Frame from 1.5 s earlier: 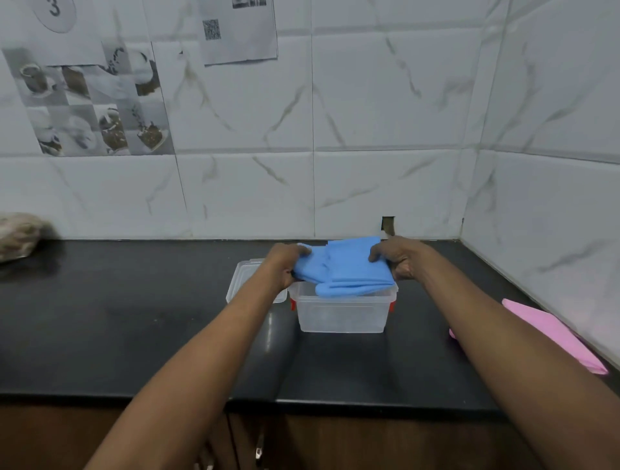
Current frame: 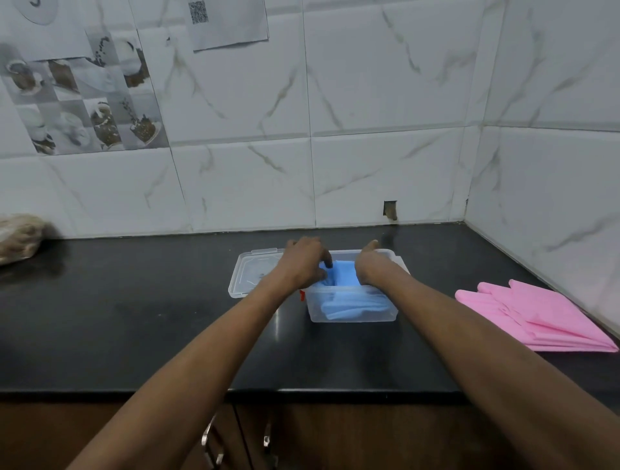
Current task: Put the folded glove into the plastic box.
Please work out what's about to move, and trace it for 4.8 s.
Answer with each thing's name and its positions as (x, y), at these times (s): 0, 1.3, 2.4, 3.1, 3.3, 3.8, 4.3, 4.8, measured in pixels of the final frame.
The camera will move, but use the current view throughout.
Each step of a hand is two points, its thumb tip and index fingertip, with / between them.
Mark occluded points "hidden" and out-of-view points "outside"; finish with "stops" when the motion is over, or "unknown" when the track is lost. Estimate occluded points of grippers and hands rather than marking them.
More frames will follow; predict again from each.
folded blue rubber gloves: (349, 292) (361, 292) (360, 303) stops
folded pink rubber gloves: (536, 318) (536, 318) (536, 318) (536, 318) (536, 318) (559, 326) (549, 326) (501, 264)
left hand: (326, 271)/(330, 261) (344, 281)/(344, 267) (301, 263)/(300, 264) (323, 255)/(320, 268) (326, 262)/(328, 268) (370, 326)/(371, 319) (372, 335)/(376, 325) (455, 220)/(439, 173)
right hand: (369, 265)/(373, 243) (368, 296)/(348, 274) (394, 257)/(396, 266) (488, 264)/(483, 264) (575, 287)/(563, 287) (581, 318)/(586, 309) (569, 333)/(560, 321) (485, 233)/(478, 176)

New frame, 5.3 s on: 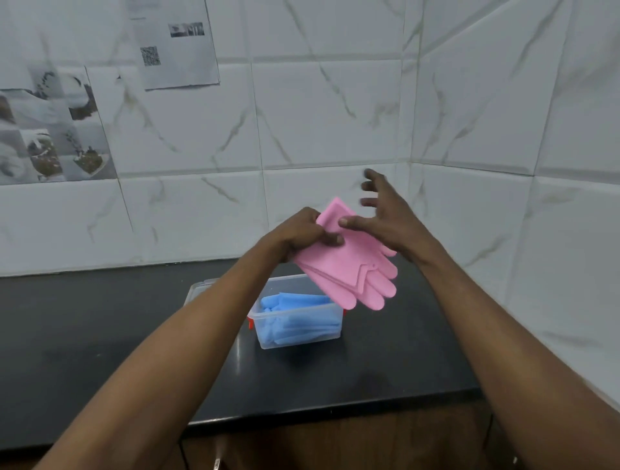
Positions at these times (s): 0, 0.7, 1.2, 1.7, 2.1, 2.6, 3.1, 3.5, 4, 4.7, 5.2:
folded pink rubber gloves: (346, 257) (308, 251) (299, 259) (294, 290) (289, 296) (281, 301) (278, 301) (287, 299) (287, 292) (277, 284) (284, 294)
left hand: (343, 242)/(333, 238) (296, 247)/(296, 245) (278, 245)/(279, 249) (275, 284)/(270, 280) (257, 273)/(261, 274) (248, 283)/(252, 289) (240, 286)/(237, 282) (260, 290)/(257, 281) (266, 285)/(268, 281) (263, 292)/(268, 294) (270, 297)/(272, 284)
right hand: (343, 219)/(364, 174) (365, 225)/(335, 245) (335, 260)/(331, 244) (322, 278)/(320, 271) (324, 277)/(324, 274) (314, 286)/(316, 287) (301, 279)/(298, 270) (297, 287)/(293, 270) (304, 284)/(294, 261) (306, 293)/(294, 289) (314, 303)/(303, 305)

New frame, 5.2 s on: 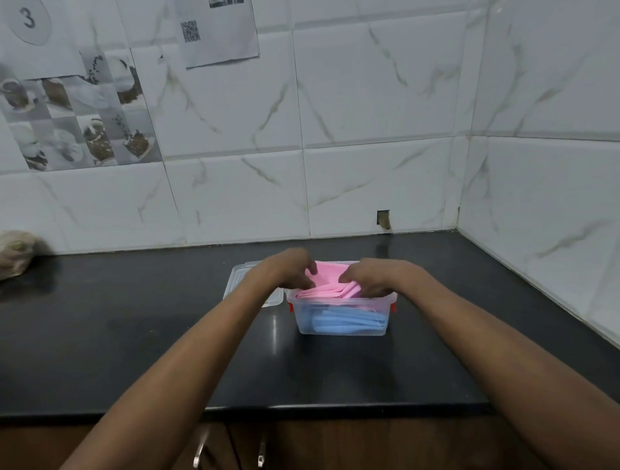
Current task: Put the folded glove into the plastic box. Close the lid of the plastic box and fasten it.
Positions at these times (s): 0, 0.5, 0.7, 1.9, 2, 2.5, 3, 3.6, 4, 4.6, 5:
folded pink rubber gloves: (329, 281) (334, 289) (337, 290) (332, 292) (333, 294) (341, 288) stops
clear plastic lid: (246, 280) (246, 280) (246, 280) (246, 280) (246, 280) (240, 286) (274, 282) (342, 272) stops
left hand: (313, 283)/(315, 270) (310, 298)/(316, 279) (313, 295)/(318, 282) (303, 291)/(310, 285) (305, 292)/(312, 285) (260, 313)/(258, 301) (241, 238)/(236, 240) (301, 248)/(298, 258) (303, 271)/(287, 276) (302, 276)/(298, 279) (301, 265)/(307, 260)
right hand: (362, 292)/(349, 293) (343, 297)/(340, 273) (353, 298)/(341, 272) (364, 300)/(346, 282) (361, 300)/(345, 283) (393, 252)/(397, 266) (413, 258)/(406, 277) (393, 258)/(403, 276) (392, 259)/(398, 272) (385, 259)/(387, 268) (379, 258)/(376, 252)

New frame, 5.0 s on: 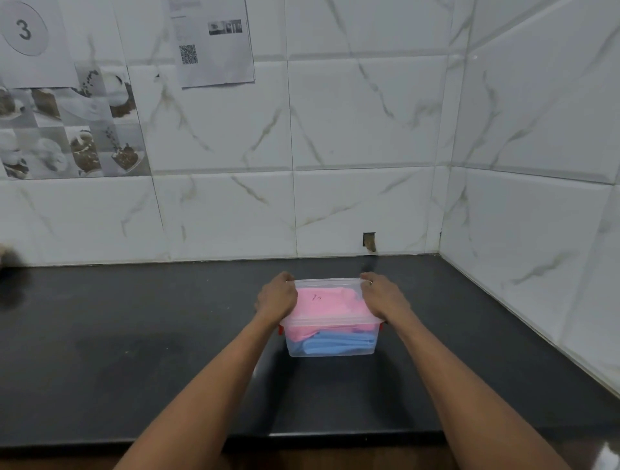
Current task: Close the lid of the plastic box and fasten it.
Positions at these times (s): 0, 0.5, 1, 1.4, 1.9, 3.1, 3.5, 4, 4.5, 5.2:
left hand: (288, 285)/(294, 280) (281, 285)/(278, 289) (289, 284)/(288, 304) (340, 298)/(341, 278) (357, 315)/(343, 273) (288, 299)/(281, 326) (290, 301)/(289, 308) (284, 294)/(288, 301) (284, 294)/(286, 295) (286, 281)/(268, 275)
right hand: (365, 280)/(361, 274) (369, 279)/(364, 271) (374, 280)/(368, 299) (374, 280)/(375, 299) (376, 281)/(379, 294) (278, 317)/(289, 278) (281, 333)/(285, 283) (280, 334)/(285, 283) (280, 335)/(284, 283) (319, 296)/(317, 272)

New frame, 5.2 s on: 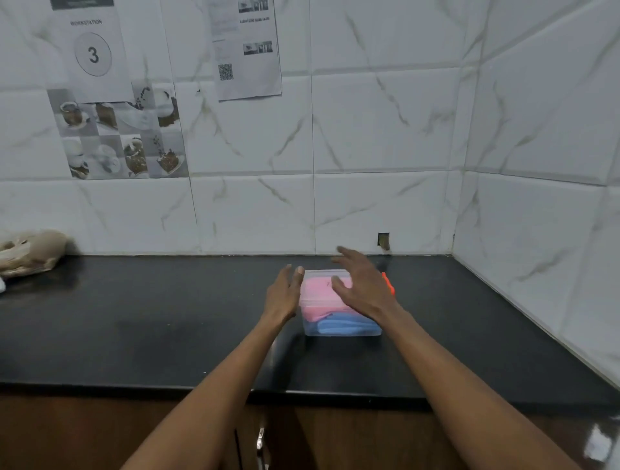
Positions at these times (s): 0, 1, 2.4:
folded blue rubber gloves: (344, 325) (335, 279) (332, 262)
folded pink rubber gloves: (331, 297) (332, 253) (328, 232)
clear plastic box with red latches: (343, 306) (334, 265) (331, 247)
clear plastic lid: (339, 288) (334, 252) (330, 237)
left hand: (305, 267)/(289, 263) (310, 271)/(313, 256) (308, 257)/(303, 230)
right hand: (333, 280)/(332, 260) (357, 267)/(358, 253) (356, 253)/(350, 237)

